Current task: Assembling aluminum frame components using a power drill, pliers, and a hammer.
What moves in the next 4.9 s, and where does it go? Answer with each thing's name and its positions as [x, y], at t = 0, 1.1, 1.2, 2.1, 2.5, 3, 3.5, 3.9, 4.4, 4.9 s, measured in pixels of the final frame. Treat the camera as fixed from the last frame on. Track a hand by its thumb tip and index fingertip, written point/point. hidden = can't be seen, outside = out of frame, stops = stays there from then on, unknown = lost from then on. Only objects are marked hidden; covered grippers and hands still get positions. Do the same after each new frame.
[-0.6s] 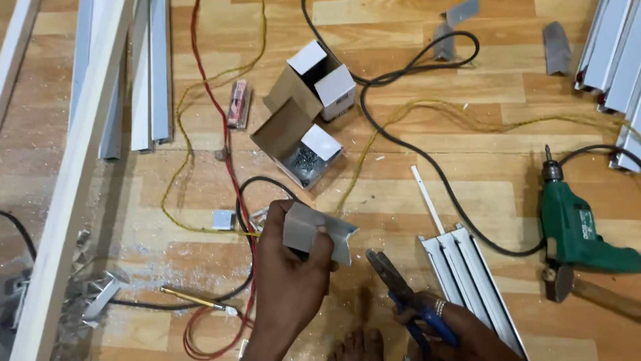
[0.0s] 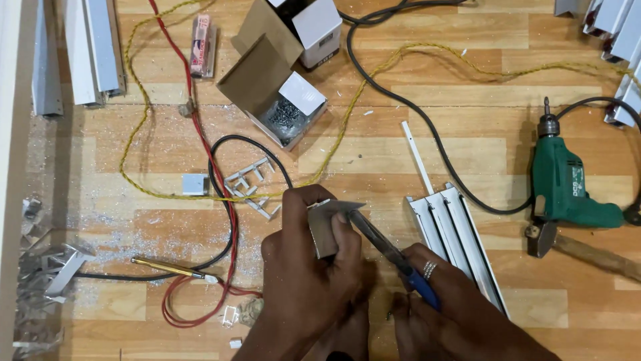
small aluminum angle bracket: [329, 223] [312, 210] [311, 207] [354, 222] [330, 198] [442, 187] [446, 193] [449, 197] [443, 198] [443, 200]
blue-handled pliers: [396, 260] [389, 285] [402, 283] [518, 147] stops
grooved aluminum track: [459, 256] [459, 256] [459, 256] [459, 256] [459, 256] [516, 254] [509, 239] stops
black power cable: [423, 115] [423, 115] [423, 115] [454, 133] [467, 99] [481, 158] stops
left hand: [346, 218]/[326, 199] [318, 218]/[305, 199] [316, 219]/[298, 193] [364, 225]/[368, 206] [342, 204]/[335, 192] [429, 193]/[428, 191] [428, 202]/[432, 195] [431, 208]/[435, 202] [447, 230]/[439, 201] [447, 231]/[437, 200]
right hand: [414, 299]/[395, 271] [420, 341]/[390, 316] [432, 337]/[402, 316] [500, 214]/[495, 195] [523, 167]/[524, 161] [447, 268]/[489, 232] [450, 264]/[484, 230] [446, 266]/[484, 230] stops

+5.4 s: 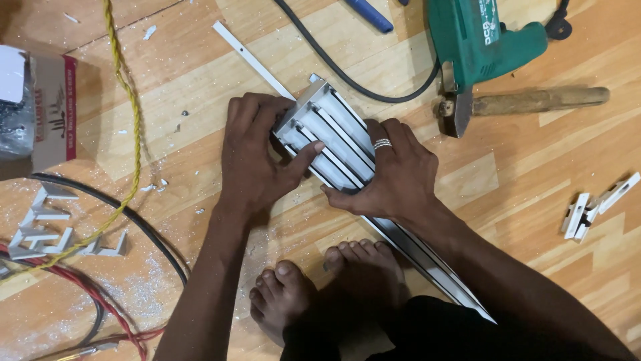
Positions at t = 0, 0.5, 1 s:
grooved aluminum track: [381, 203] [375, 201] [391, 233]
left hand: [321, 147]/[293, 109] [334, 153]/[293, 107] [339, 153]/[297, 109]
right hand: [332, 190]/[368, 125] [329, 183]/[362, 124] [327, 204]/[373, 127]

